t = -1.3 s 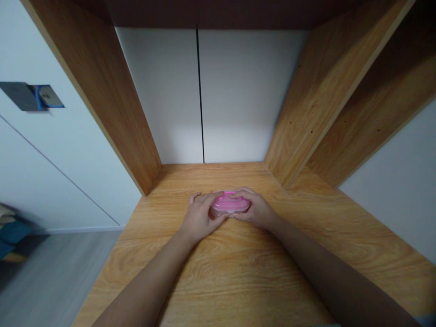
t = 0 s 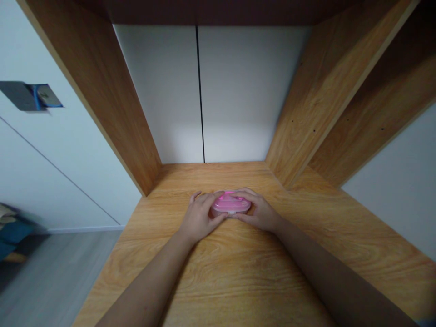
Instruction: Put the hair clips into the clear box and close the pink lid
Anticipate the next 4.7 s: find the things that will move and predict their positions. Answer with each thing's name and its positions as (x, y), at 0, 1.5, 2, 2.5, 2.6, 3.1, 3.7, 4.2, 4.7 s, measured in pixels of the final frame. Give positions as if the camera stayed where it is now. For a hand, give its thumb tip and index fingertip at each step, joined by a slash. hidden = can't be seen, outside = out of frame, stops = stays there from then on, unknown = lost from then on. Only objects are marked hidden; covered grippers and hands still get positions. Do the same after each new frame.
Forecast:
clear oval box with pink handle: (231, 206) (274, 176) (277, 179) stops
pink oval inner lid: (231, 203) (275, 174) (278, 177) stops
left hand: (226, 215)/(224, 194) (221, 210)/(219, 192) (219, 210)/(219, 193) (218, 209)/(219, 197) (218, 209)/(219, 198) (217, 211)/(217, 208) stops
right hand: (234, 217)/(230, 196) (268, 179)/(280, 170) (269, 179)/(281, 175) (250, 194)/(247, 188) (242, 203)/(238, 196) (238, 214)/(235, 207) (238, 214)/(235, 207) (238, 213)/(235, 208) (261, 185)/(259, 178)

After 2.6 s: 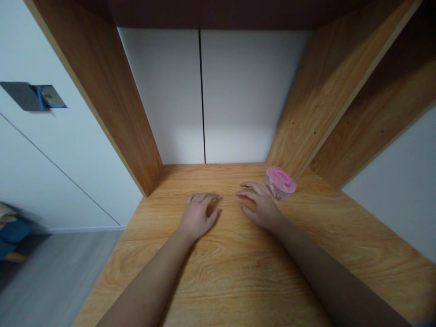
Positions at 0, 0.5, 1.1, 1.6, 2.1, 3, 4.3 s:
clear oval box with pink handle: (280, 183) (280, 183) (280, 183) (280, 183) (280, 183) (276, 179) (225, 204)
pink oval inner lid: (281, 180) (281, 180) (281, 180) (281, 180) (281, 180) (276, 177) (225, 201)
left hand: (218, 210)/(220, 199) (217, 211)/(218, 209) (217, 211)/(217, 209) (217, 212)/(217, 209) (217, 211)/(217, 209) (217, 212)/(218, 209) (224, 214)/(221, 192)
right hand: (243, 204)/(238, 197) (239, 215)/(235, 208) (239, 215)/(235, 208) (239, 214)/(236, 208) (262, 186)/(260, 179) (276, 184)/(277, 174) (236, 212)/(229, 204)

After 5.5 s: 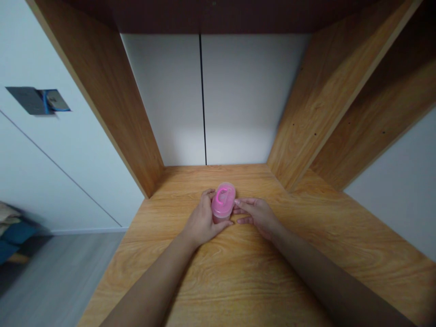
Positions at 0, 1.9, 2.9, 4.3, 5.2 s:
clear oval box with pink handle: (223, 203) (224, 209) (228, 209) (232, 209) (233, 210)
pink oval inner lid: (223, 201) (223, 206) (229, 210) (232, 207) (233, 207)
right hand: (233, 202)/(233, 204) (236, 208)/(238, 209) (248, 198)/(244, 193) (237, 218)/(238, 184) (236, 217)/(233, 191)

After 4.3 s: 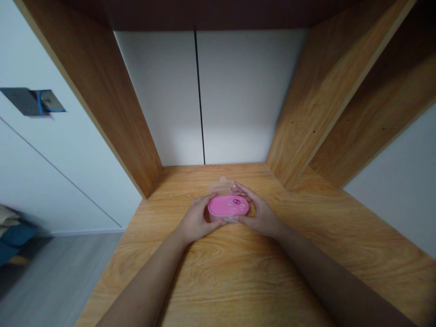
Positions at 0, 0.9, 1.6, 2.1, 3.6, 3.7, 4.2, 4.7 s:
pink oval inner lid: (228, 206) (228, 207) (228, 208) (229, 207) (230, 209) (230, 209) (231, 208) (244, 189)
bunch of small hair ties: (236, 203) (236, 202) (236, 203) (237, 204) (237, 205) (237, 205) (238, 204) (251, 190)
right hand: (235, 217)/(236, 183) (234, 217)/(231, 190) (235, 217)/(233, 192) (233, 217)/(232, 190) (232, 219)/(230, 195) (232, 219)/(229, 195) (233, 218)/(231, 194) (244, 199)/(249, 178)

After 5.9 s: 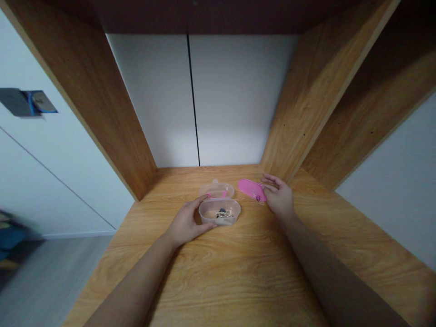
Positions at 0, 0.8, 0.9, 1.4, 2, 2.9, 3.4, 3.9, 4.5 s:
clear oval box with pink handle: (220, 212) (220, 211) (220, 211) (220, 211) (218, 207) (222, 207) (224, 204) (226, 206) (228, 206)
pink oval inner lid: (252, 190) (258, 187) (263, 187) (266, 190) (269, 192) stops
bunch of metal hair clips: (225, 215) (225, 215) (225, 215) (224, 216) (217, 211) (220, 207) (227, 211) (234, 215) (233, 230)
left hand: (214, 225)/(210, 197) (215, 225)/(210, 196) (215, 225)/(210, 197) (214, 225)/(210, 196) (214, 220)/(209, 196) (210, 216)/(205, 190) (214, 222)/(204, 187) (213, 220)/(216, 200) (211, 215)/(214, 200)
right hand: (263, 186)/(264, 177) (268, 188)/(262, 180) (273, 187)/(268, 179) (275, 190)/(267, 185) (237, 202)/(230, 187) (240, 199)/(236, 189) (243, 198)/(243, 199) (247, 199)/(252, 211) (249, 205)/(252, 215)

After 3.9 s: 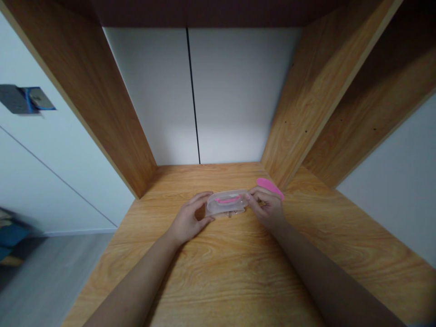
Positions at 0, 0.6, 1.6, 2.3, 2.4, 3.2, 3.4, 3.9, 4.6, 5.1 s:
clear oval box with pink handle: (227, 203) (228, 203) (222, 196) (214, 194) stops
black snap hair clip: hidden (227, 212) (227, 212) (227, 212) (227, 212) (227, 214) (228, 217) (214, 240) (216, 242) (216, 242)
bunch of metal hair clips: (234, 213) (233, 227) stops
left hand: (214, 217)/(216, 198) (211, 213)/(215, 197) (208, 208)/(207, 187) (206, 205)/(202, 189) stops
right hand: (248, 196)/(253, 209) (250, 202)/(253, 212) (236, 205)/(236, 179) (237, 200)/(235, 194) (234, 205)/(235, 205) (230, 217)/(229, 217) (228, 221)/(227, 219) (222, 250)/(218, 242) (228, 241)/(218, 221) (226, 229)/(221, 221)

